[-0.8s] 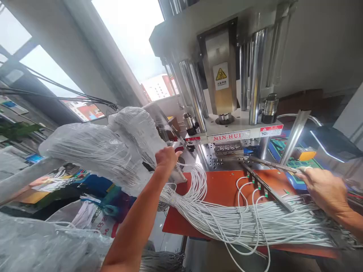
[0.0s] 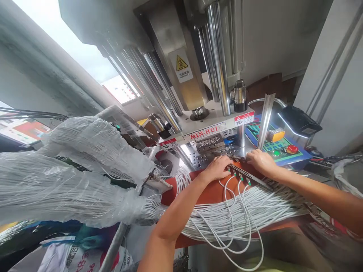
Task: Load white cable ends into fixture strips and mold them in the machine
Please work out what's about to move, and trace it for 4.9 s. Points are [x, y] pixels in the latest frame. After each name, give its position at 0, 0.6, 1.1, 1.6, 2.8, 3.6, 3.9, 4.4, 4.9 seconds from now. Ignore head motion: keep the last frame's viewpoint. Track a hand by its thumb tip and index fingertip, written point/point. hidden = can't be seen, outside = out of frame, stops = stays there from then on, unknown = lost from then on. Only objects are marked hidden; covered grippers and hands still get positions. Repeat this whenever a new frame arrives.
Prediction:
metal fixture strip: [250, 176] [234, 166] [210, 143] hidden hidden hidden hidden hidden hidden
bunch of white cables: [237, 208] [234, 203] [219, 171] [217, 171] [215, 171] stops
left hand: [230, 172]/[235, 167] [222, 171]/[224, 163] [203, 147]/[202, 143] [201, 141]/[200, 138] [201, 151]/[206, 142] [216, 150]/[216, 141] [216, 152]/[215, 142] [218, 156]/[216, 145] [203, 152]/[201, 143]
right hand: [250, 161]/[250, 159] [244, 173]/[239, 169] [217, 143]/[214, 141] unknown

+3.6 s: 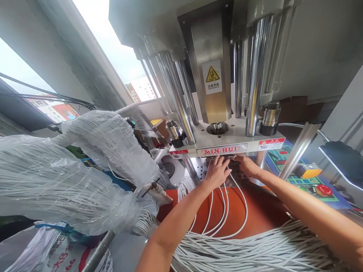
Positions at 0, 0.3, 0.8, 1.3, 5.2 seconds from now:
left hand: [229, 170]/[230, 160] [229, 172]/[229, 160] [230, 177]/[230, 164] [214, 168]/[213, 158] [246, 238]/[243, 236]

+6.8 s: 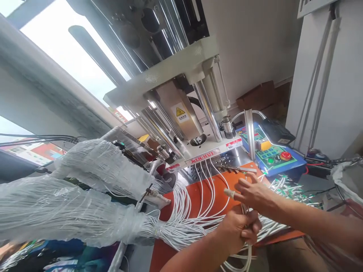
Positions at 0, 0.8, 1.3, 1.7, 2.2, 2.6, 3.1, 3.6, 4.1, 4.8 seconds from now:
metal fixture strip: [240, 170] [240, 170] [240, 170] [240, 170] [234, 167] [237, 177] [238, 177] [237, 179] [236, 179] [235, 177]
bunch of white cables: [247, 227] [256, 225] [260, 231] [253, 236] [235, 220] [235, 222] [238, 219] [238, 221] [236, 220] [229, 221]
left hand: [257, 213]/[263, 210] [268, 223]/[275, 234] [266, 214]/[275, 227] [259, 206]/[260, 217] [237, 190]/[235, 193] [242, 190]/[238, 195] [245, 190]/[239, 192] [244, 188]/[241, 192] [241, 188]/[239, 194] [227, 184]/[227, 181]
right hand: [244, 197]/[233, 193] [258, 180]/[245, 181] [270, 180]/[251, 168] [255, 216]/[237, 199] [245, 168]/[241, 168] [247, 188]/[247, 186] [249, 187]/[246, 184] [245, 192]/[246, 187] stops

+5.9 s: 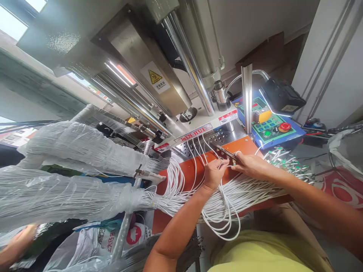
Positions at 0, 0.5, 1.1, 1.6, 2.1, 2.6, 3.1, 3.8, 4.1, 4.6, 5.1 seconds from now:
bunch of white cables: [223, 195] [221, 188] [220, 188] stops
left hand: [228, 163]/[230, 161] [220, 161]/[224, 157] [216, 155]/[215, 155] [224, 157]/[221, 158] [224, 158]/[224, 159] [224, 159]/[224, 160] [223, 157]/[224, 159] [212, 149]/[211, 152] [206, 152]/[208, 157] [217, 155]/[216, 158] [216, 154]/[216, 156]

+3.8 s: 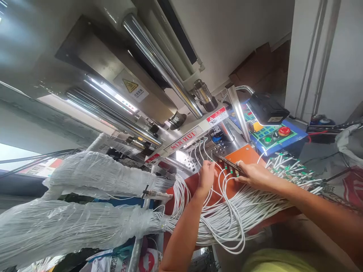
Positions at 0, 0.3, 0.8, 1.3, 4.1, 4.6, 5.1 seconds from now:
metal fixture strip: [231, 165] [232, 166] [233, 166] [233, 165] [247, 162] stops
bunch of white cables: [200, 154] [200, 154] [200, 154] [200, 154] [207, 161] [218, 163] [193, 174]
bunch of white cables: [225, 199] [225, 200] [227, 201] [227, 201] [229, 186] stops
left hand: [214, 162]/[215, 165] [209, 165]/[213, 170] [221, 167]/[220, 170] [220, 166]/[221, 168] [201, 152]/[203, 152] [211, 156]/[215, 164] unknown

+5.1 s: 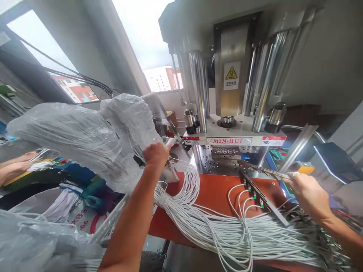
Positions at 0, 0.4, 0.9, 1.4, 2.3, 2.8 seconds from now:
metal fixture strip: [264, 172] [272, 180] [253, 177] [256, 179] hidden hidden
metal fixture strip: [263, 197] [264, 202] [258, 203] [251, 198] [227, 153] hidden
bunch of white cables: [212, 174] [192, 170] [192, 170] [192, 170] hidden hidden
bunch of white cables: [242, 210] [242, 213] [239, 219] [240, 223] [228, 178] [225, 178]
right hand: [285, 179]/[291, 185] [292, 186]/[298, 191] [264, 182]/[265, 182] [262, 212]/[251, 191] [234, 150]/[232, 147] unknown

